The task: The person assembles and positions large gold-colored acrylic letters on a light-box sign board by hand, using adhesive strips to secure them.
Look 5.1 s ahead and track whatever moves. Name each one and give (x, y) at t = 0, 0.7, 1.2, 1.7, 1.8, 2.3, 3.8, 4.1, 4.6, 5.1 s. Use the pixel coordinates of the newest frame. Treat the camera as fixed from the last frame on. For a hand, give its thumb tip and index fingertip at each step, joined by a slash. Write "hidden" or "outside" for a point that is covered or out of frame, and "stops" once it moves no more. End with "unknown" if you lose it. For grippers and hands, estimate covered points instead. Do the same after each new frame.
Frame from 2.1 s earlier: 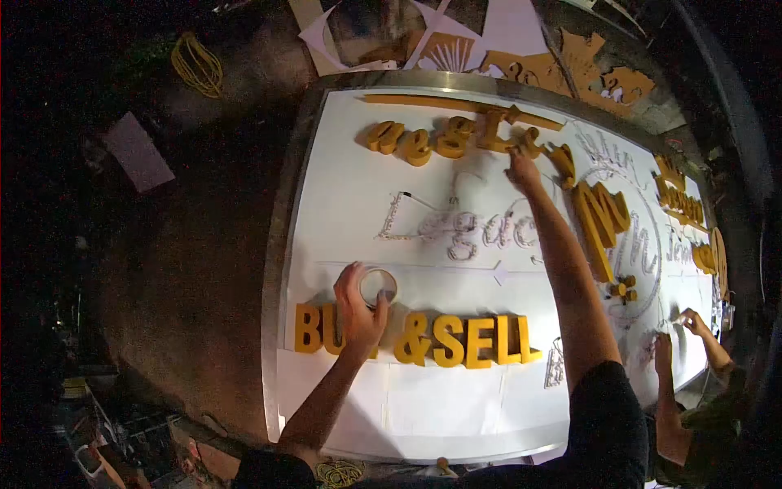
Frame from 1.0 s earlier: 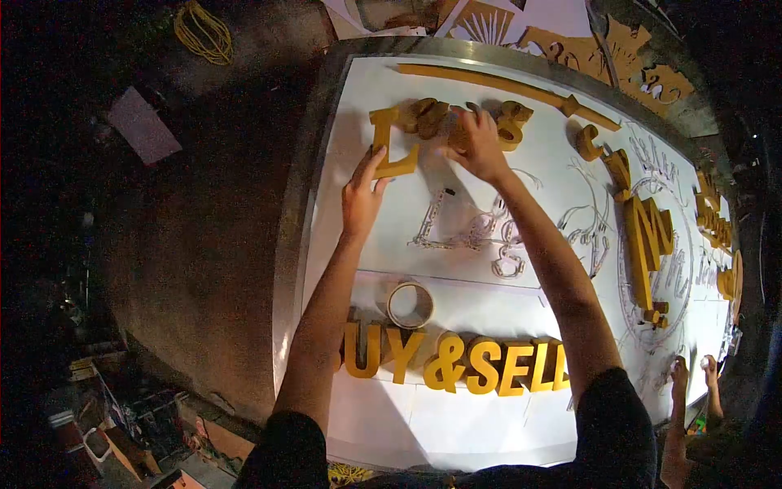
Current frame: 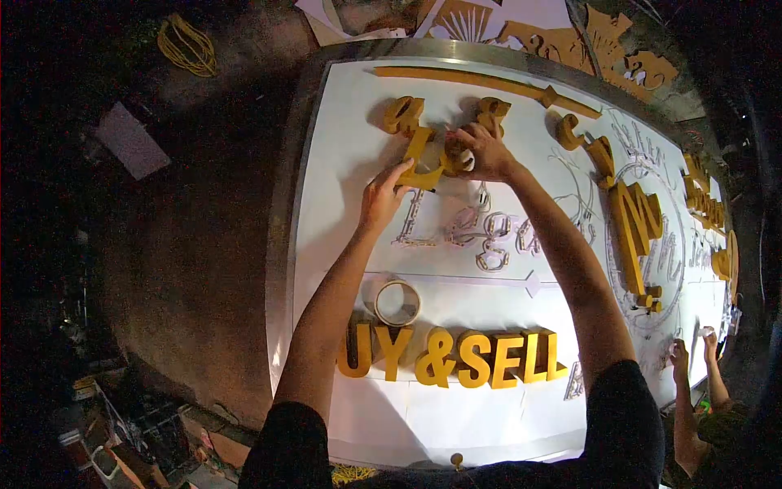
gold script capital letter L: (419, 159) (423, 141) stops
gold script letter g: (491, 115) (495, 122) (497, 151) (489, 152) (497, 152) stops
gold script letter a: (402, 115) (402, 115) (402, 115) (402, 115) (402, 115) (394, 103) (530, 161) stops
gold script letter c: (568, 131) (568, 131) (568, 131) (568, 131) (568, 131) (568, 131) (568, 130) (578, 127) (562, 172) (562, 172)
left hand: (410, 187)/(408, 160) (420, 169)/(416, 141) (438, 174)/(422, 141) (431, 171)/(401, 140) (431, 173)/(401, 142) (429, 171)/(401, 143) (431, 172)/(411, 143) stops
right hand: (460, 175)/(454, 131) (487, 144)/(488, 118) (494, 181)/(493, 155) (473, 150)/(481, 123) (441, 130)/(447, 105) (391, 117)/(393, 97) (570, 141)/(575, 133) (581, 149)/(586, 140) (580, 167)/(590, 157) (602, 153)/(605, 151)

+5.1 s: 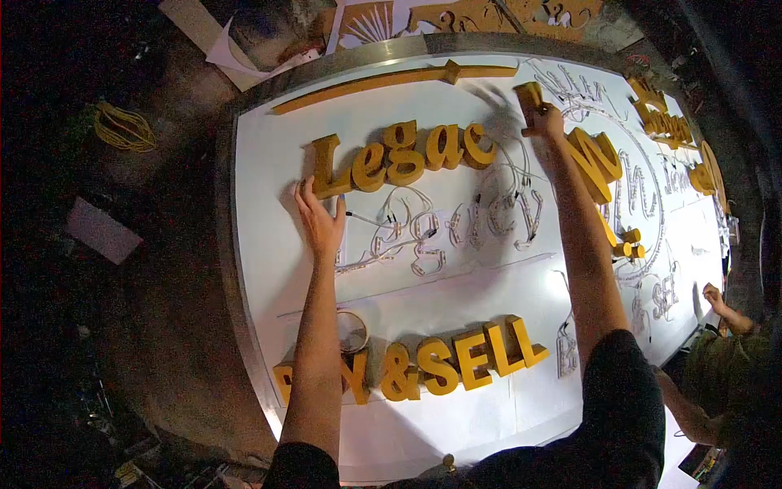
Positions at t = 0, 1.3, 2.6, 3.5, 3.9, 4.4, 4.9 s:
gold script letter y: (530, 105) (507, 125) (507, 135) stops
left hand: (340, 197)/(311, 177) (340, 197)/(311, 178) (334, 194)/(307, 178) (546, 475)/(557, 471) (576, 457)/(578, 443) (574, 475)/(579, 456) (539, 476)/(538, 458)
right hand: (527, 109)/(531, 106) (507, 135)/(525, 129) (497, 193)/(514, 164) (553, 474)/(555, 473) (620, 441)/(620, 441) (573, 445)/(572, 447) (595, 412)/(592, 412)

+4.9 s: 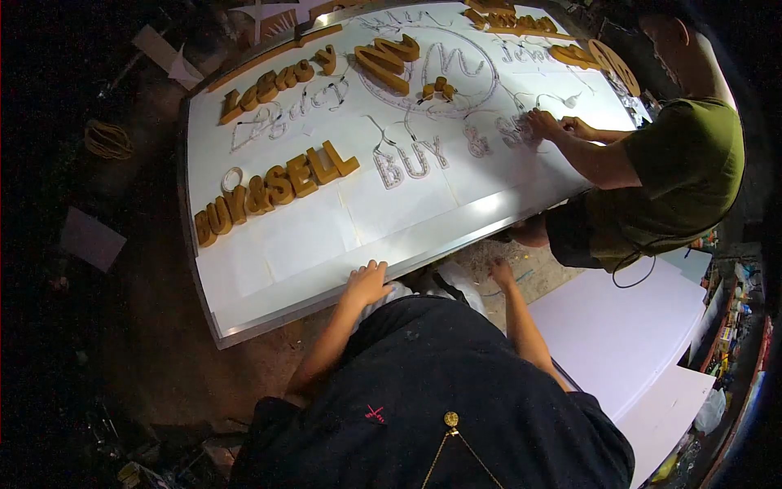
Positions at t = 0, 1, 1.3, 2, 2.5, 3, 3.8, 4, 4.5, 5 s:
left hand: (391, 288)/(384, 265) (454, 264)/(444, 245) (461, 260)/(449, 243) (459, 276)/(444, 265) (453, 271)/(435, 243) (518, 268)/(509, 230) (483, 254)/(468, 212) (523, 259)/(535, 230) (457, 246)/(434, 222) (431, 266)/(406, 250)
right hand: (488, 260)/(488, 262) (721, 389)/(712, 405) (731, 354)/(725, 372) (740, 320)/(737, 346) (531, 237)/(527, 221) (634, 257)/(611, 262) (592, 192)/(544, 189) (666, 213)/(635, 218) (670, 211)/(614, 207) (523, 219)/(521, 203)

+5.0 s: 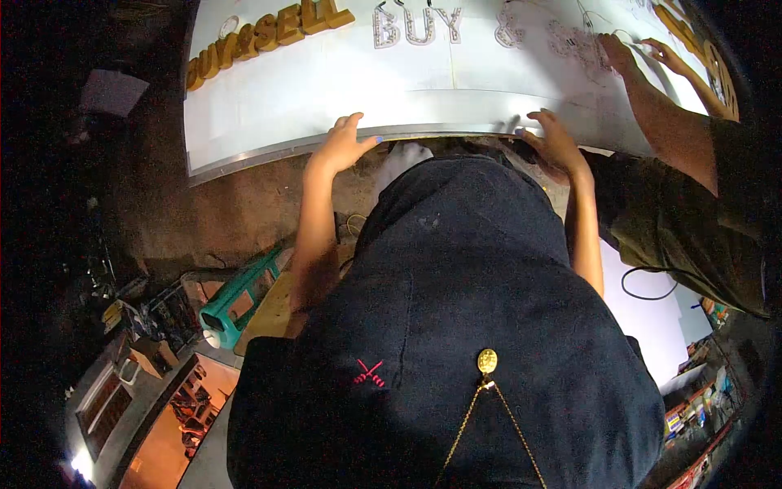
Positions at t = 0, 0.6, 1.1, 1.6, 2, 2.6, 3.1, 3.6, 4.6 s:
gold block letter L: (335, 13) (335, 13) (335, 13) (335, 13) (335, 13) (335, 13) (329, 11) outside outside
left hand: (377, 140)/(359, 115) (403, 148)/(385, 113) (407, 147)/(393, 113) (322, 36)/(305, 22) (323, 30)/(314, 18) (330, 19)/(323, 21) (332, 20)/(323, 13) outside outside
right hand: (521, 132)/(530, 114) (504, 143)/(515, 135) (499, 144)/(508, 135) (498, 146)/(503, 138) (517, 203)/(519, 204) (661, 44)/(658, 35) (505, 221)/(510, 216) (476, 161)/(488, 150) (366, 4)/outside

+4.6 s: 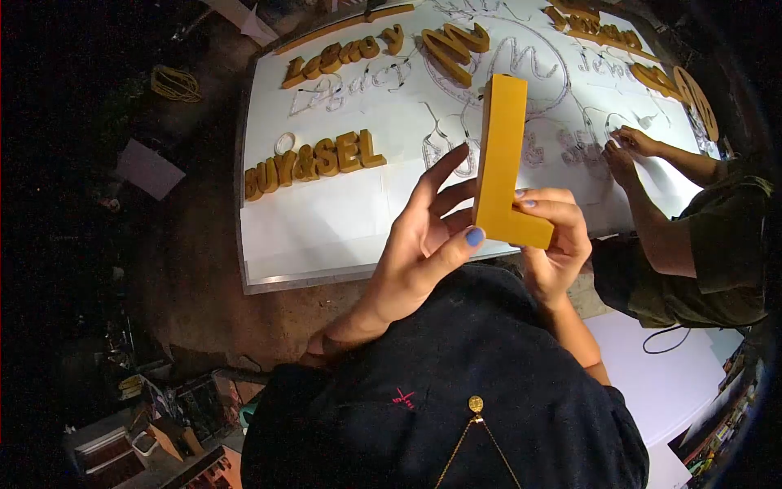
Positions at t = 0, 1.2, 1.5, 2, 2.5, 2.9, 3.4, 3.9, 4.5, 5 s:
gold block letter L: (503, 177) (551, 207) (554, 218) (553, 223) (556, 229) (553, 234) (542, 238) (506, 228) (509, 229) (502, 227)
left hand: (481, 232)/(461, 152) (498, 287)/(507, 192) (495, 293)/(513, 193) (487, 291)/(517, 199) (484, 295)/(520, 202) (479, 302)/(517, 208) (466, 304)/(508, 213) (476, 279)/(507, 208) (499, 284)/(533, 210) (483, 273)/(507, 238)
right hand: (519, 227)/(529, 200) (542, 262)/(562, 245) (538, 272)/(561, 257) (532, 268)/(554, 265) (528, 276)/(553, 272) (526, 277)/(551, 274) (519, 282)/(541, 279) (518, 279)/(527, 267) (511, 283)/(526, 263) (499, 264)/(508, 242)

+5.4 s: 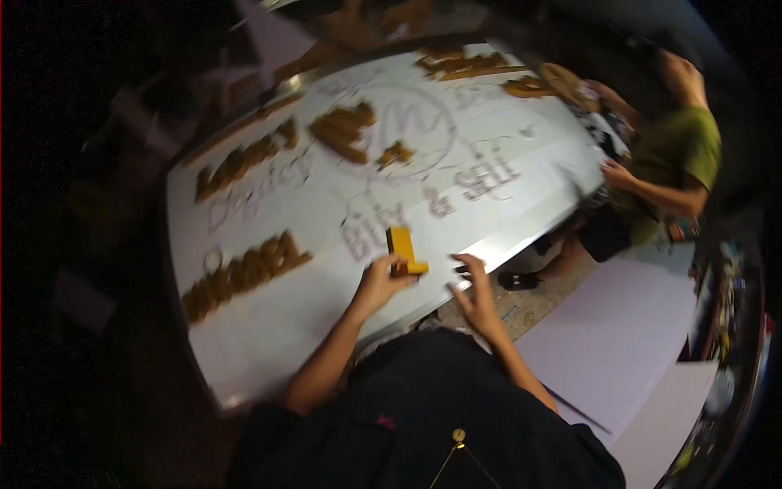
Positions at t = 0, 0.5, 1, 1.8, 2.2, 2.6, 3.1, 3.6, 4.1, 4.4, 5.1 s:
gold block letter L: (403, 253) (311, 232) (310, 236) stops
left hand: (410, 281)/(405, 261) (321, 243)/(319, 236) (324, 250)/(317, 234) (410, 324)/(413, 294) (399, 334)/(397, 303) (404, 330)/(399, 299) (422, 309)/(401, 281) stops
right hand: (449, 288)/(456, 262) (491, 362)/(495, 361) (490, 359)/(491, 357) (483, 368)/(484, 367) (479, 379)/(478, 376) (488, 356)/(488, 352) (631, 302)/(640, 273) unknown

